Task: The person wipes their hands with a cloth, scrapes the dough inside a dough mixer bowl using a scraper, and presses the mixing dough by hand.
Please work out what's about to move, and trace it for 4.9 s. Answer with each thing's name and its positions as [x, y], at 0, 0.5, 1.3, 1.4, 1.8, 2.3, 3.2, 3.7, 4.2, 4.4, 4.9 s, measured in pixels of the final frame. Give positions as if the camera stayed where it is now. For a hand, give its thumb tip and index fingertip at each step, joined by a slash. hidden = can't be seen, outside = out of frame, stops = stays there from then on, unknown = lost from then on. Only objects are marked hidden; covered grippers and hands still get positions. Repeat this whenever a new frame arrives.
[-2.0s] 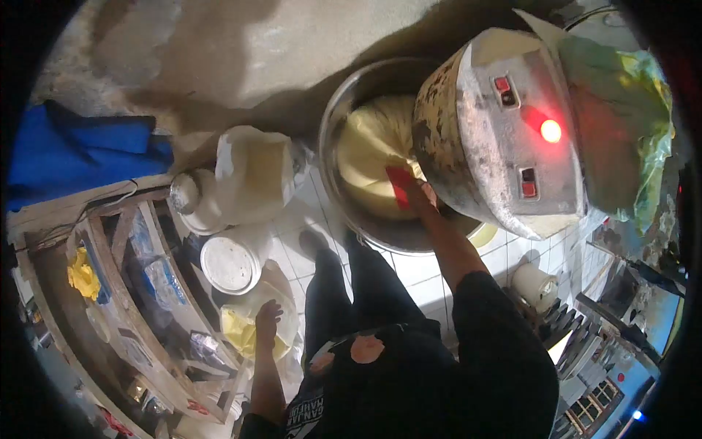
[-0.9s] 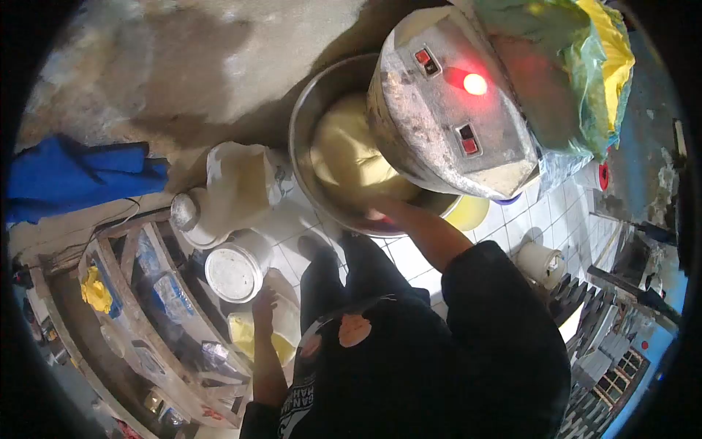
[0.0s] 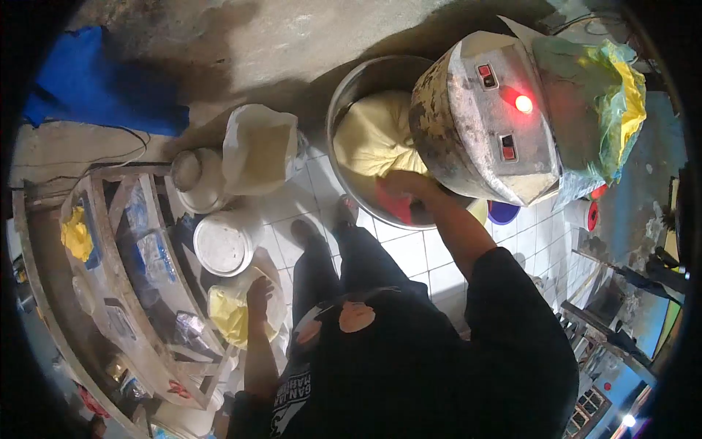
red plastic dough scraper: [394, 201] [386, 190] [445, 308] [453, 314] [464, 324] [454, 266] [445, 305] [449, 314] [463, 318] [465, 320] [476, 329]
left hand: [262, 282]/[264, 277] [288, 224]/[291, 218] [341, 165]/[336, 156] [343, 170]/[338, 159] [366, 196]/[349, 183] [374, 202]/[365, 190] [392, 212]/[376, 199] [384, 204]/[373, 193] [390, 212]/[379, 200] [398, 213]/[378, 203] [414, 213]/[393, 209]
right hand: [378, 186]/[387, 197] [385, 197]/[387, 185] [447, 314]/[450, 308] [456, 319]/[458, 312] [469, 328]/[470, 325] [460, 275]/[464, 269] [449, 311]/[451, 307] [454, 316]/[454, 312] [467, 322]/[468, 319] [469, 324]/[470, 322] [479, 334]/[478, 330]

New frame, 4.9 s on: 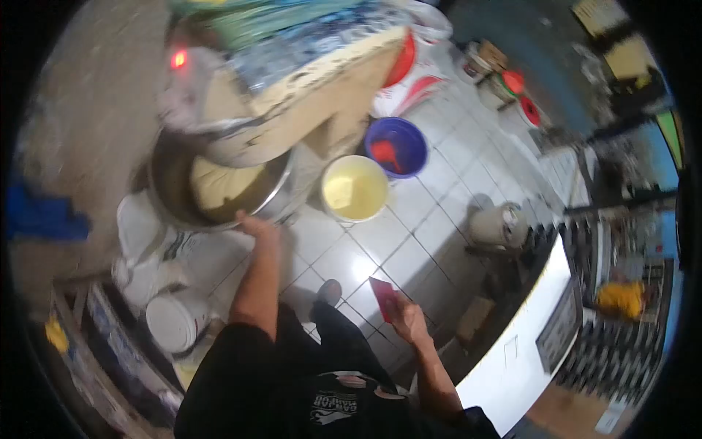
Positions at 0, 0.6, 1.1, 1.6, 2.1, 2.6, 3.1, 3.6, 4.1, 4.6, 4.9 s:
red plastic dough scraper: [384, 299] [408, 306] [373, 311] [133, 274] [177, 182] [136, 222] [99, 268] [132, 335] [131, 325] [177, 345] [179, 369]
left hand: [241, 210]/[236, 219] [252, 191]/[260, 195] [288, 185]/[307, 199] [135, 220]/[184, 224] [128, 252]/[144, 238] [141, 264]/[147, 257] [110, 278]/[118, 266] [126, 345]/[128, 335] [126, 337]/[129, 327] [171, 354]/[174, 347] [175, 379]/[173, 375]
right hand: [389, 303]/[391, 299] [411, 316]/[415, 312] [376, 319]/[380, 312] [158, 285]/[141, 273] [177, 186]/[185, 183] [221, 201]/[220, 187] [111, 286]/[102, 273] [220, 303]/[222, 288] [303, 289]/[309, 284] [311, 274]/[315, 270] [288, 263]/[291, 264]

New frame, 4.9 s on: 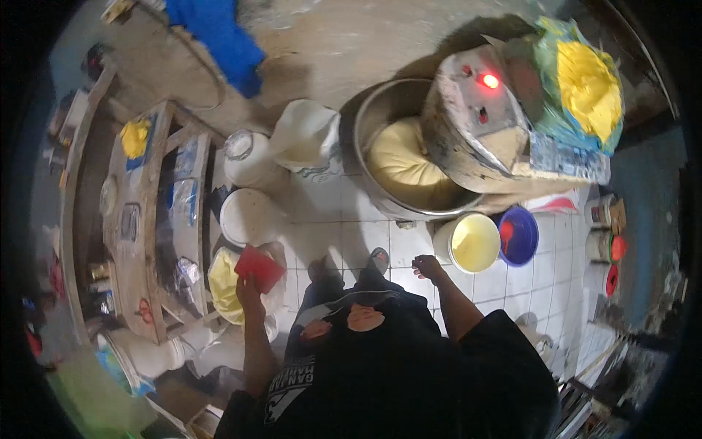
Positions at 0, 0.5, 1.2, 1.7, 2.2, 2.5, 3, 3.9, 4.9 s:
red plastic dough scraper: [259, 269] [164, 283] [127, 273] stops
left hand: [251, 274]/[248, 269] [153, 293]/[152, 290] [213, 256]/[219, 247] [266, 240]/[267, 242] [278, 253]/[279, 254] [280, 254]/[282, 257] [275, 257]/[278, 257] [277, 249]/[279, 250] [280, 236]/[281, 236]
right hand: [415, 262]/[414, 264] [372, 255]/[375, 259] [364, 227]/[367, 223] [403, 180]/[402, 180] [386, 159]/[382, 152] [393, 177]/[394, 171] [387, 182]/[389, 183] [392, 174]/[394, 175] [380, 162]/[380, 159]

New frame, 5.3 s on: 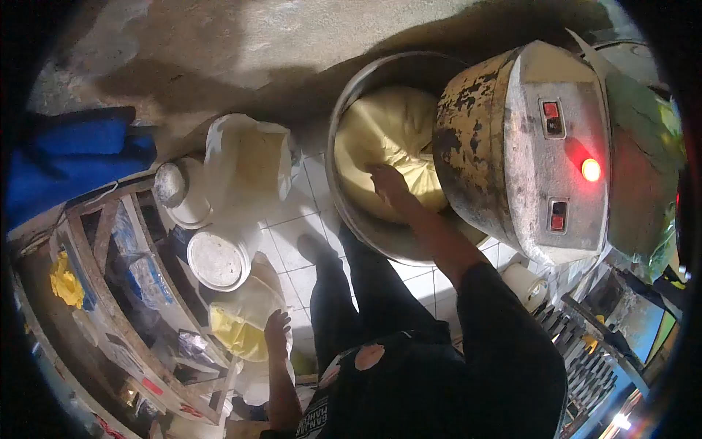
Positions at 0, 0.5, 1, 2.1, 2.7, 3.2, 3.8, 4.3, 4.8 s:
left hand: [279, 317]/[280, 310] [275, 317]/[276, 310] [284, 320]/[285, 313] [280, 322]/[281, 314] [278, 322]/[278, 315] [273, 320]/[273, 313] [272, 326]/[273, 318] [269, 325]/[269, 318] [267, 327]/[266, 320]
right hand: [374, 179]/[370, 172] [378, 186]/[373, 181] [393, 200]/[390, 192] [369, 189]/[369, 187] [374, 186]/[368, 178] [379, 192]/[376, 186] [396, 218]/[392, 213] [400, 213]/[394, 203] [397, 174]/[394, 161]

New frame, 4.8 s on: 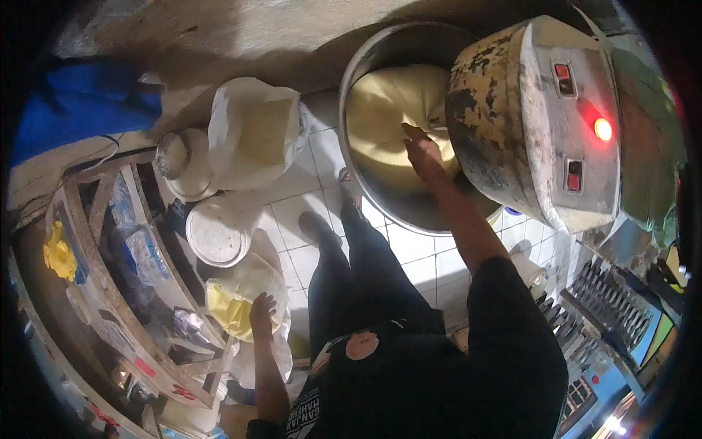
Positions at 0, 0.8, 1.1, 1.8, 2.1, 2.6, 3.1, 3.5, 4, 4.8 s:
left hand: [266, 300]/[265, 293] [269, 297]/[273, 290] [271, 293]/[272, 287] [278, 294]/[278, 287] [275, 299]/[276, 293] [275, 296]/[276, 289] [282, 301]/[282, 294] [282, 292]/[281, 286] [278, 291]/[280, 285] [273, 292]/[275, 283]
right hand: [407, 140]/[404, 128] [388, 178]/[384, 167] [398, 176]/[396, 168] [379, 159]/[376, 154] [384, 163]/[379, 154] [394, 175]/[389, 169] [393, 153]/[389, 143] [401, 157]/[396, 148] [409, 157]/[407, 152] [399, 158]/[391, 143]

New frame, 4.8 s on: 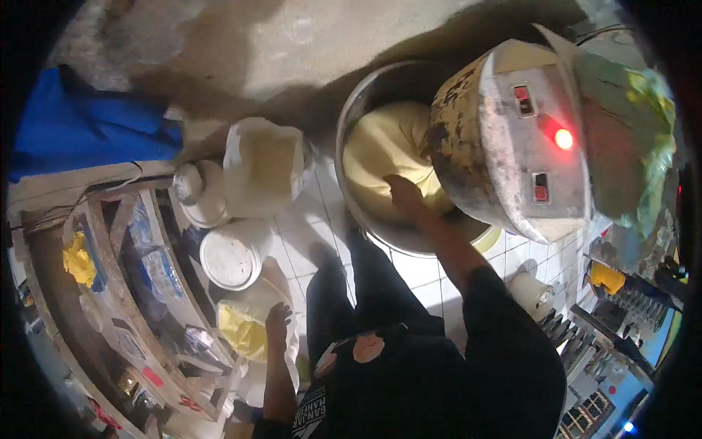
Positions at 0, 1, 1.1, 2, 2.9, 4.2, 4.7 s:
left hand: [280, 310]/[283, 302] [283, 312]/[285, 308] [286, 312]/[289, 307] [401, 415]/[396, 411] [406, 438]/[411, 436] outside/[405, 437] [403, 429]/[401, 426]
right hand: [393, 188]/[385, 174] [421, 357]/[419, 354] [424, 355]/[420, 349] [428, 386]/[424, 383] [408, 437]/[407, 433] stops

